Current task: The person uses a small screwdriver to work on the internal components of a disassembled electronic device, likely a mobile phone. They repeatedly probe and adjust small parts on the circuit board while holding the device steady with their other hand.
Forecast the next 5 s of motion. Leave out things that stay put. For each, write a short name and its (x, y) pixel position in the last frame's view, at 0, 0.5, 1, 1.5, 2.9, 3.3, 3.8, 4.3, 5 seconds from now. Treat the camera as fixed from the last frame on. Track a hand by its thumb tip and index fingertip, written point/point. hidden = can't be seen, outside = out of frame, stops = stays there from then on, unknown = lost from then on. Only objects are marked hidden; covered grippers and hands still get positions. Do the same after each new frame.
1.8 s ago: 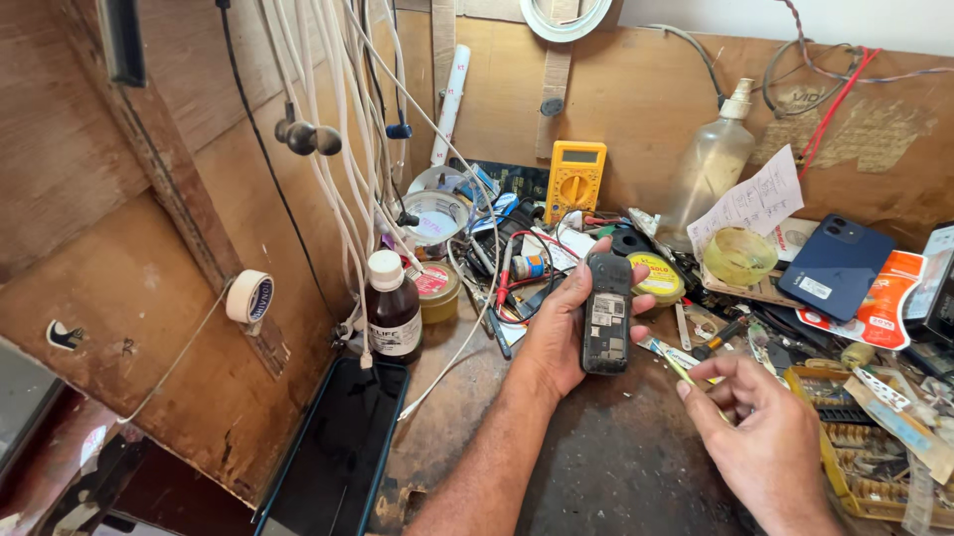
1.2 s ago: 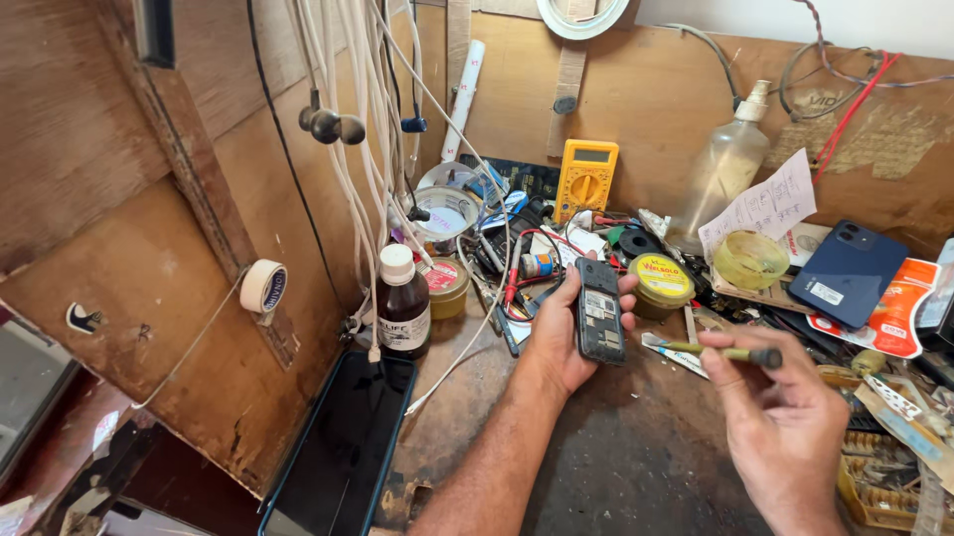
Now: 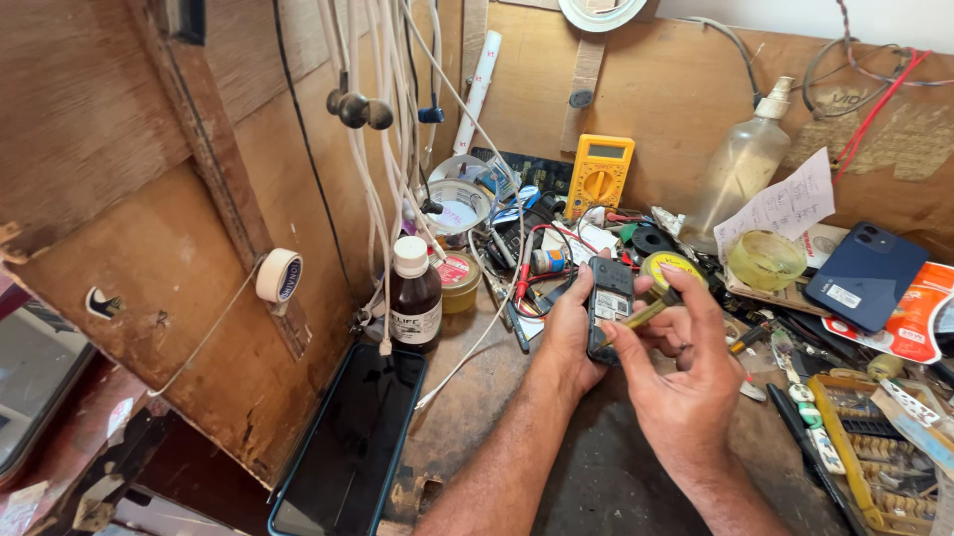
small yellow screwdriver with black cap: (641, 317) (636, 318) (636, 323) (643, 326) (645, 321) (641, 315) (635, 317) (642, 309) (704, 315)
left hand: (581, 267)/(610, 249) (583, 277)/(608, 262) (583, 274)/(610, 262) (586, 273)/(613, 262) (588, 275)/(611, 260) (583, 275)/(607, 259) (583, 275)/(605, 257) (586, 273)/(611, 257) (583, 267)/(617, 271)
right hand: (617, 329)/(671, 271) (611, 332)/(655, 275) (622, 336)/(658, 279) (627, 338)/(668, 282) (633, 326)/(660, 270) (629, 318)/(648, 272) (642, 309)/(652, 265) (646, 313)/(663, 257) (712, 304)/(761, 260)

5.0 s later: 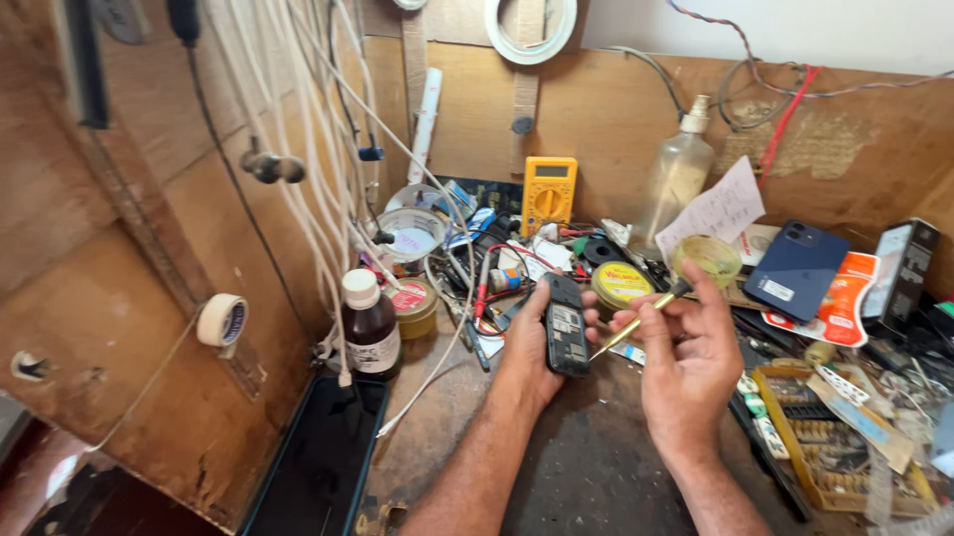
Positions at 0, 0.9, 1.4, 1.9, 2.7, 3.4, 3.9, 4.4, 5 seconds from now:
small black mobile phone with back cover off: (565, 325) (600, 297) (594, 290) (549, 298) (549, 300) (555, 299) (555, 300) (551, 294) (557, 305)
small yellow screwdriver with black cap: (641, 319) (676, 329) (672, 326) (668, 322) (659, 327) (649, 340) (654, 336) (659, 331) (672, 323)
left hand: (539, 283)/(571, 284) (629, 319)/(583, 261) (622, 312)/(580, 263) (541, 278)/(551, 275) (545, 281)/(549, 284) (562, 280)/(554, 281) (577, 281)/(526, 281) (558, 279)/(554, 280) (568, 312)/(560, 277)
right hand: (646, 308)/(684, 264) (680, 314)/(711, 279) (663, 317)/(692, 288) (652, 320)/(686, 295) (648, 323)/(677, 312) (633, 334)/(661, 331) (640, 326)/(665, 328) (647, 324)/(674, 316) (674, 316)/(711, 283)

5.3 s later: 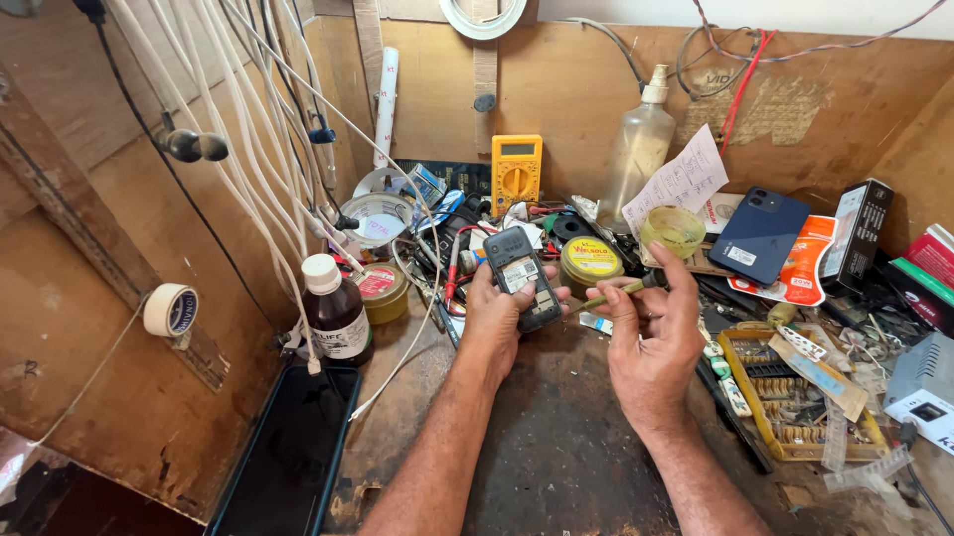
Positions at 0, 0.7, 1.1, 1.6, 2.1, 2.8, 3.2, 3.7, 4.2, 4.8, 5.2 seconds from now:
small black mobile phone with back cover off: (522, 278) (523, 280) (523, 277) (549, 286) (549, 289) (546, 294) stops
small yellow screwdriver with black cap: (617, 292) (583, 295) (609, 290) (622, 271) (607, 271) (582, 272) (575, 282) (587, 270) (595, 273) (588, 289) (586, 293)
left hand: (531, 284)/(524, 253) (534, 288)/(524, 253) (534, 288)/(526, 252) (559, 297)/(556, 261) (561, 299)/(556, 261) (552, 308)/(561, 274) (552, 303)/(559, 265) stops
right hand: (614, 289)/(652, 246) (571, 301)/(593, 267) (606, 291)/(644, 241) (625, 268)/(665, 233) (601, 271)/(638, 235) (569, 277)/(589, 228) (558, 298)/(584, 241) (576, 276)/(602, 231) (587, 274)/(607, 260) (596, 298)/(600, 287) (589, 295)/(617, 295)

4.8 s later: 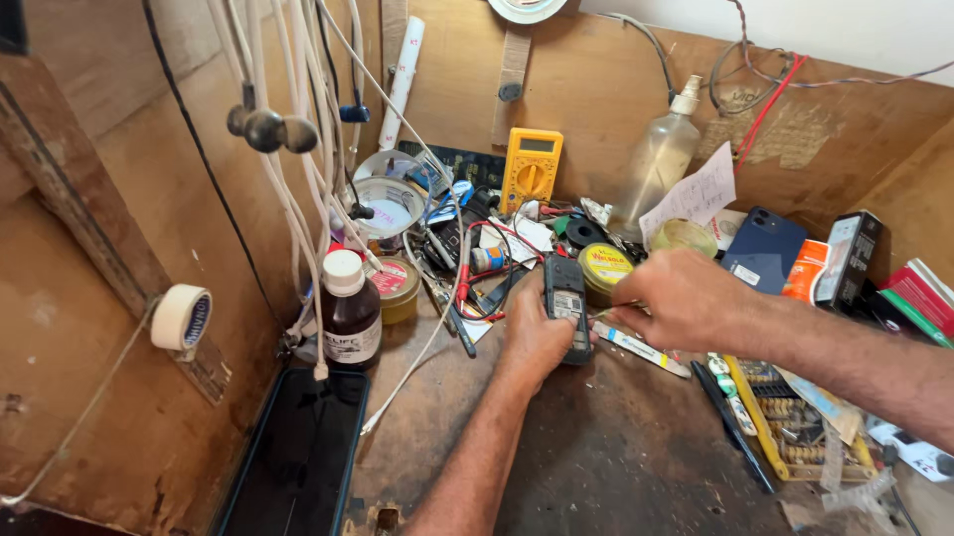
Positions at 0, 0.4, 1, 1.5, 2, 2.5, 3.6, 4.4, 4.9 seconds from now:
small yellow screwdriver with black cap: (614, 308) (613, 313) (603, 308) (635, 294) (629, 301) (636, 300) stops
left hand: (569, 317)/(574, 286) (569, 323)/(576, 279) (567, 324)/(579, 280) (576, 328)/(585, 284) stops
right hand: (623, 319)/(625, 307) (617, 315)/(644, 317) (620, 326)/(618, 315) (623, 287)/(652, 254) (619, 297)/(645, 255) (623, 308)/(651, 261) (620, 309)/(655, 259) (618, 300)/(652, 252) (641, 293)/(652, 266)

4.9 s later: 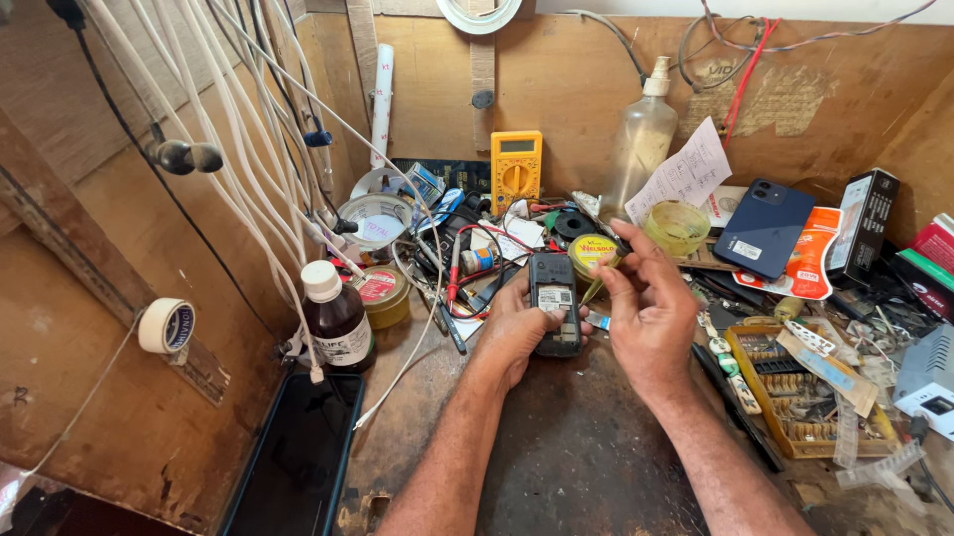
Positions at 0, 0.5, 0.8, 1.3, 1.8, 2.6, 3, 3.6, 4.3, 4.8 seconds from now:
small black mobile phone with back cover off: (555, 302) (554, 303) (555, 304) (555, 303) (555, 298) (548, 275) (556, 287) (563, 316) (562, 324) (564, 327)
small yellow screwdriver with black cap: (601, 278) (604, 275) (608, 278) (610, 275) (645, 278) (647, 277) (626, 281) (664, 264) (628, 250) (626, 238)
left hand: (561, 316)/(568, 273) (563, 313)/(566, 275) (564, 314)/(569, 274) (565, 315)/(569, 276) (563, 309)/(570, 277) (562, 284)/(561, 256) (568, 297)/(537, 227) (573, 278)/(568, 255) (578, 289)/(577, 260) (583, 295)/(585, 262)
right hand: (605, 269)/(610, 241) (606, 272)/(622, 225) (609, 272)/(621, 229) (599, 275)/(625, 223) (654, 274)/(687, 224) (648, 273)/(677, 230) (623, 280)/(641, 235) (657, 261)/(714, 215) (615, 250)/(663, 205) (609, 245)/(661, 191)

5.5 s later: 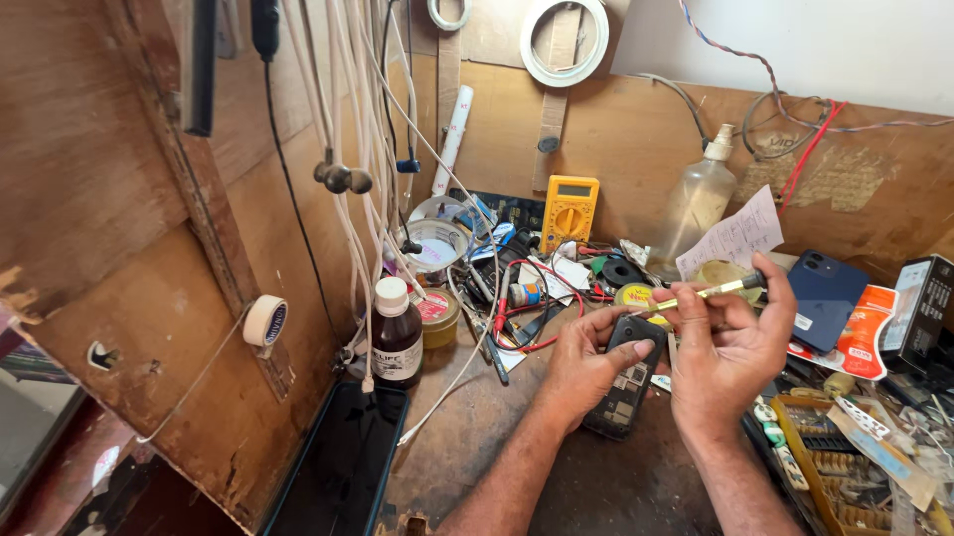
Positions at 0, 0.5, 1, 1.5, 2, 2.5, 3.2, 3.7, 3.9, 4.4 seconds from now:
small black mobile phone with back cover off: (626, 375) (626, 376) (604, 367) (597, 360) (596, 359) (594, 359) (592, 359) (592, 361) (594, 362) (579, 358)
small yellow screwdriver with black cap: (704, 293) (691, 290) (702, 318) (638, 340) (634, 339) (630, 340) (618, 344) (617, 342) (623, 343) (615, 370)
left hand: (647, 346)/(649, 312) (647, 346)/(646, 314) (575, 306)/(613, 298) (557, 303)/(590, 288) (556, 302)/(588, 287) (556, 304)/(586, 287) (557, 306)/(588, 288) (557, 307)/(587, 288) (570, 296)/(594, 281) (556, 288)/(587, 274)
right hand: (686, 286)/(753, 253) (678, 288)/(734, 254) (697, 311)/(751, 277) (629, 340)/(671, 303) (624, 341)/(664, 304) (620, 342)/(654, 298) (602, 349)/(634, 305) (605, 355)/(631, 306) (616, 352)/(632, 309) (612, 380)/(621, 375)

